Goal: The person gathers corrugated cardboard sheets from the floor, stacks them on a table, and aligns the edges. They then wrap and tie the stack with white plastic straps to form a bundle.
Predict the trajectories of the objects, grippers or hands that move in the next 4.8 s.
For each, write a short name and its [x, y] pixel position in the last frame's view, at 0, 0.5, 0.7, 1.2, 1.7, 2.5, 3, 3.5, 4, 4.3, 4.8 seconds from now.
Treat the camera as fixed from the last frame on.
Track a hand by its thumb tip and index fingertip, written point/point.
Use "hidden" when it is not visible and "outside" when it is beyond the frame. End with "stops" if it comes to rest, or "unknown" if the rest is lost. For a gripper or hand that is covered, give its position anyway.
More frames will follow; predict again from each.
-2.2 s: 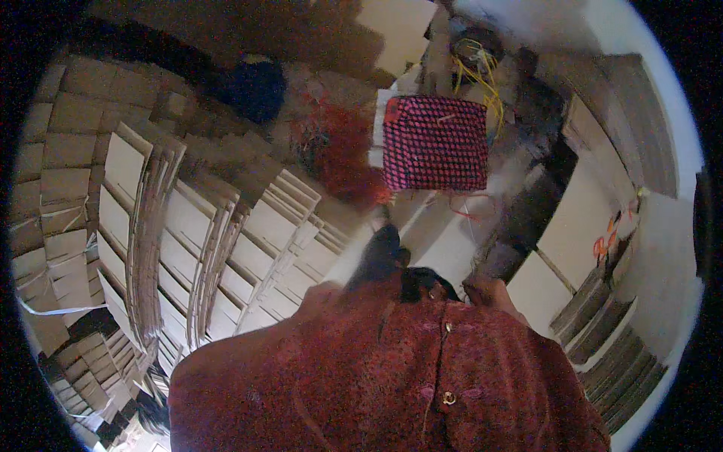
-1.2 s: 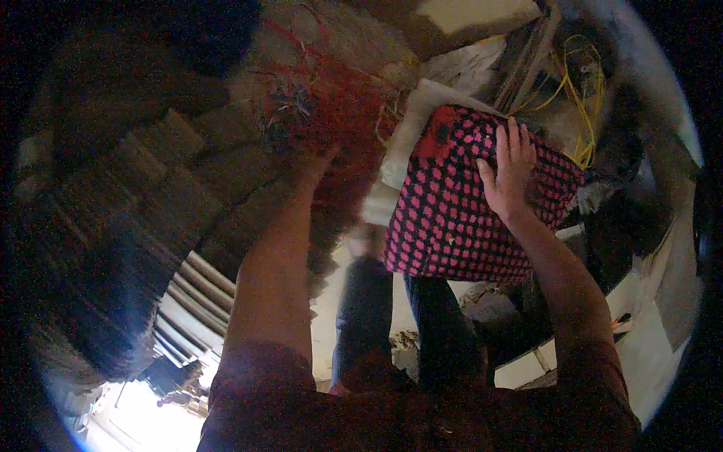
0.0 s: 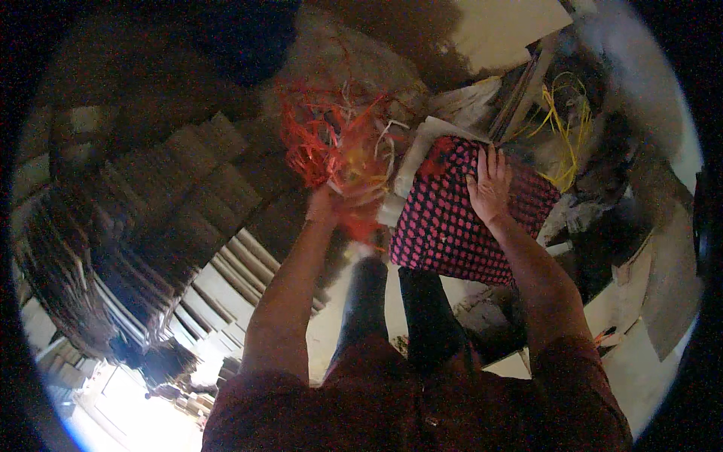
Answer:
tangled bunch of red plastic straps: [339, 153] [316, 179] [307, 182] [319, 212] [237, 253] [193, 359] [217, 415] [210, 323] [268, 227] [267, 193] [243, 182]
white plastic strap: hidden [336, 237] [335, 282] [380, 364] [634, 265] [574, 361] [581, 383] [588, 410] [575, 359] [544, 329] [609, 383]
white plastic strap: [390, 136] [366, 129] [371, 148] [289, 193] [192, 257] [158, 386] [199, 427] [600, 395] [613, 326] [585, 289] [536, 255]
left hand: [328, 177]/[336, 175] [286, 207]/[300, 191] [293, 236]/[315, 219] [310, 318]/[316, 293] [182, 328]/[184, 301] [175, 436]/[157, 397] outside/[184, 448] [200, 369]/[187, 330] [223, 234]/[222, 213] [216, 171]/[213, 161] [176, 138]/[175, 137]
right hand: [471, 174]/[484, 148] [447, 211]/[447, 198] [376, 303]/[379, 292] [474, 426]/[473, 424] unknown

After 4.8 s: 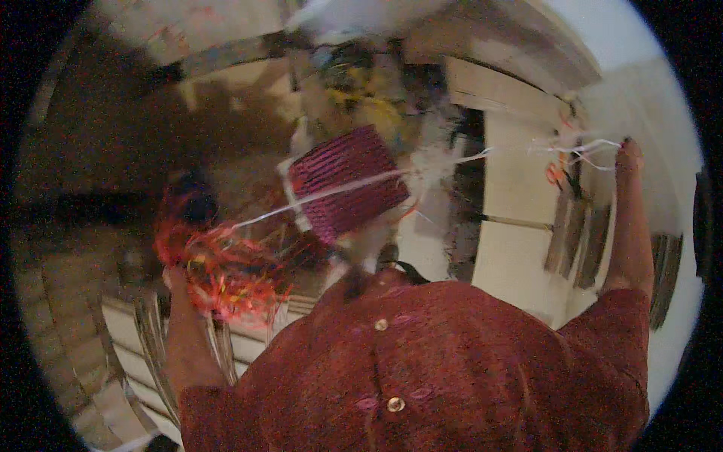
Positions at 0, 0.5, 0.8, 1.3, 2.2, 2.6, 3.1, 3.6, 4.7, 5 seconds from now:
tangled bunch of red plastic straps: [226, 266] [358, 250] hidden hidden hidden hidden hidden hidden hidden hidden
white plastic strap: [571, 149] [545, 174] [522, 194] [464, 239] [551, 310] [556, 327] [587, 298] [564, 338] [425, 390] [410, 389]
white plastic strap: [412, 171] [498, 186] [481, 243] [464, 239] [551, 310] [556, 327] [587, 298] [564, 338] [421, 399] [407, 397]
left hand: [182, 261]/[181, 263] [391, 205]/[388, 217] [509, 187]/[510, 204] [518, 124]/[516, 139] [539, 261]/[523, 263] [551, 239]/[534, 249] [611, 283]/[599, 303] [556, 331]/[547, 333] [535, 327]/[531, 320] [529, 334]/[524, 326]
right hand: [624, 140]/[625, 136] [575, 195]/[573, 202] [472, 268]/[470, 271] [439, 341]/[440, 338] [572, 330]/[572, 326] [569, 361]/[568, 355] [578, 310]/[577, 300] [564, 335]/[561, 330] [412, 385]/[408, 379] [394, 378]/[391, 373]

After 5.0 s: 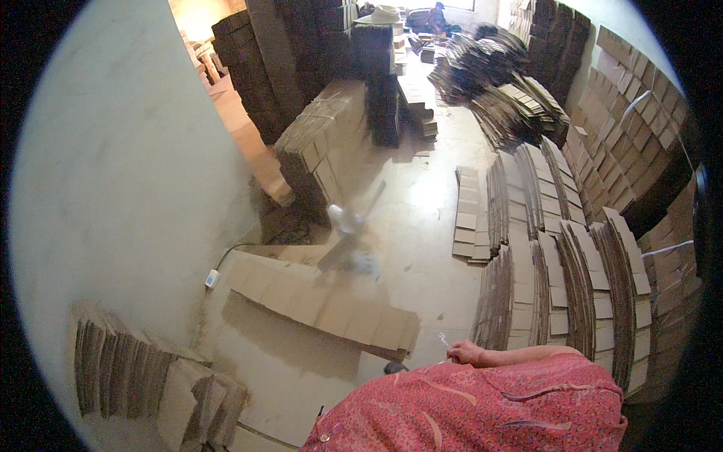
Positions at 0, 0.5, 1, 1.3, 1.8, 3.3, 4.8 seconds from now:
white plastic strap: [443, 356] [371, 394] [299, 419] [277, 414] [281, 404] hidden hidden
white plastic strap: [445, 344] [365, 387] [288, 413] [259, 396] [262, 394] hidden hidden
left hand: [298, 398]/[301, 402] outside outside outside outside [385, 356]/[382, 357] [424, 289]/[420, 294]
right hand: [446, 353]/[448, 357] [414, 279]/[418, 287] [329, 251]/[329, 254] [282, 292]/[280, 292] [293, 312]/[295, 306] [488, 384]/[484, 389] [519, 313]/[516, 317]

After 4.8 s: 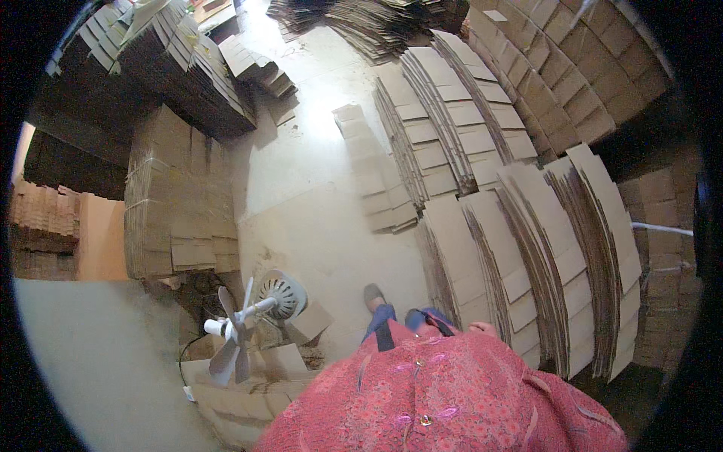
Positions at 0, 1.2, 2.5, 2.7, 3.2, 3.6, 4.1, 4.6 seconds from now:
stack of flat cardboard sheets: [373, 169] [373, 169] [376, 157] [379, 151] [356, 157] [345, 109] [241, 107] [204, 341]
left hand: [345, 352]/[345, 352] [345, 206]/[344, 203] [376, 167]/[371, 174] [377, 160]/[373, 165] [356, 171]/[351, 176] [351, 135]/[337, 137] [266, 159]/[252, 154] [248, 361]/[241, 357]
right hand: [468, 328]/[467, 325] [384, 181]/[384, 181] [387, 178]/[400, 171] [385, 174]/[396, 169] [380, 166]/[392, 159] [390, 130]/[392, 127] [322, 124]/[326, 109] [225, 315]/[197, 291]

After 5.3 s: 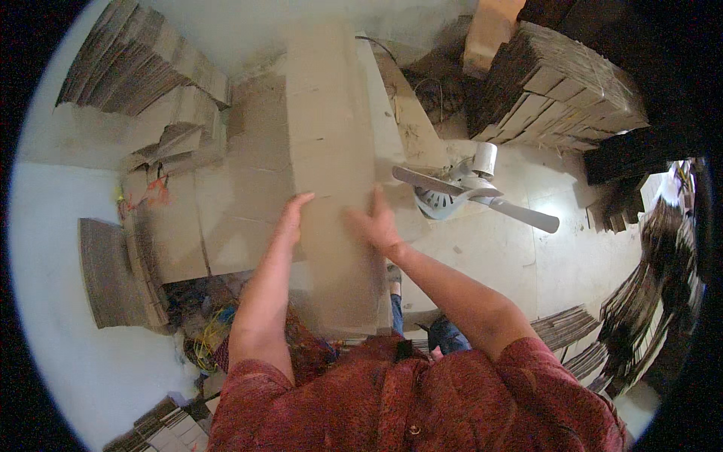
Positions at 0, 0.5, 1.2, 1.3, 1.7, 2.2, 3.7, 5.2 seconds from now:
stack of flat cardboard sheets: [333, 181] [341, 182] [357, 180] stops
stack of flat cardboard sheets: hidden hidden [464, 361] [464, 361] [464, 361] [464, 361] [430, 368] [445, 351]
left hand: [309, 195]/[314, 194] [317, 189]/[309, 187] [294, 212]/[286, 205] [307, 235]/[301, 224] [427, 304]/[427, 298] [509, 343]/[505, 334] [432, 382]/[430, 374] [437, 393]/[432, 388]
right hand: [350, 212]/[376, 187] [348, 203]/[373, 186] [416, 285]/[426, 267] [439, 310]/[447, 299] [470, 350]/[472, 345] [475, 387]/[470, 379] [396, 413]/[394, 410] [402, 421]/[395, 418]

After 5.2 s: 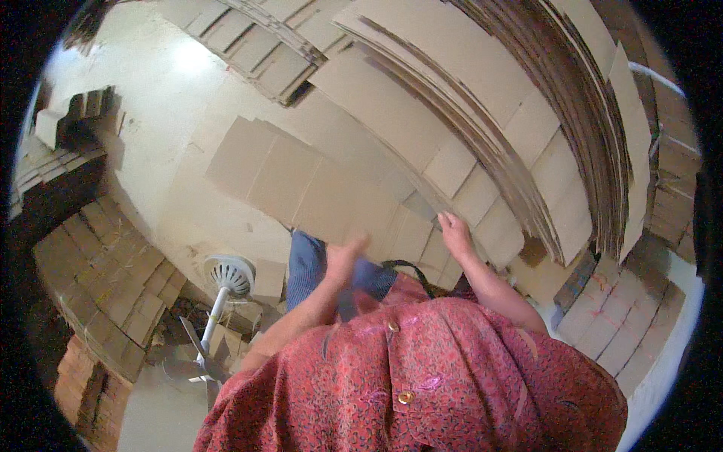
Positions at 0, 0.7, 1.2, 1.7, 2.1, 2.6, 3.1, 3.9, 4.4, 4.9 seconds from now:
stack of flat cardboard sheets: [270, 392] [270, 392] [270, 392] [270, 392] [270, 392] [270, 392] [270, 392] [280, 390] [283, 398] [293, 427]
stack of flat cardboard sheets: [328, 201] [269, 151] [158, 143] [226, 382] [269, 379] [268, 361] [258, 346] [239, 325] [243, 333] [257, 364]
stack of flat cardboard sheets: hidden hidden hidden hidden hidden hidden [296, 360] [286, 363] [289, 370] [303, 401]
left hand: [362, 237]/[362, 238] [301, 262]/[302, 245] [221, 411]/[173, 370] outside/[263, 445] [282, 433]/[279, 422] [278, 406]/[281, 401] [298, 363]/[297, 358] [282, 374]/[286, 362] [285, 382]/[285, 366] [305, 422]/[304, 416]
right hand: [439, 215]/[442, 213] [433, 253]/[429, 219] [355, 292]/[335, 260] [280, 429]/[247, 416] [286, 416]/[270, 406] [276, 413]/[252, 406] [265, 407]/[245, 395] [252, 401]/[238, 391] [259, 410]/[244, 401] [265, 416]/[257, 406]

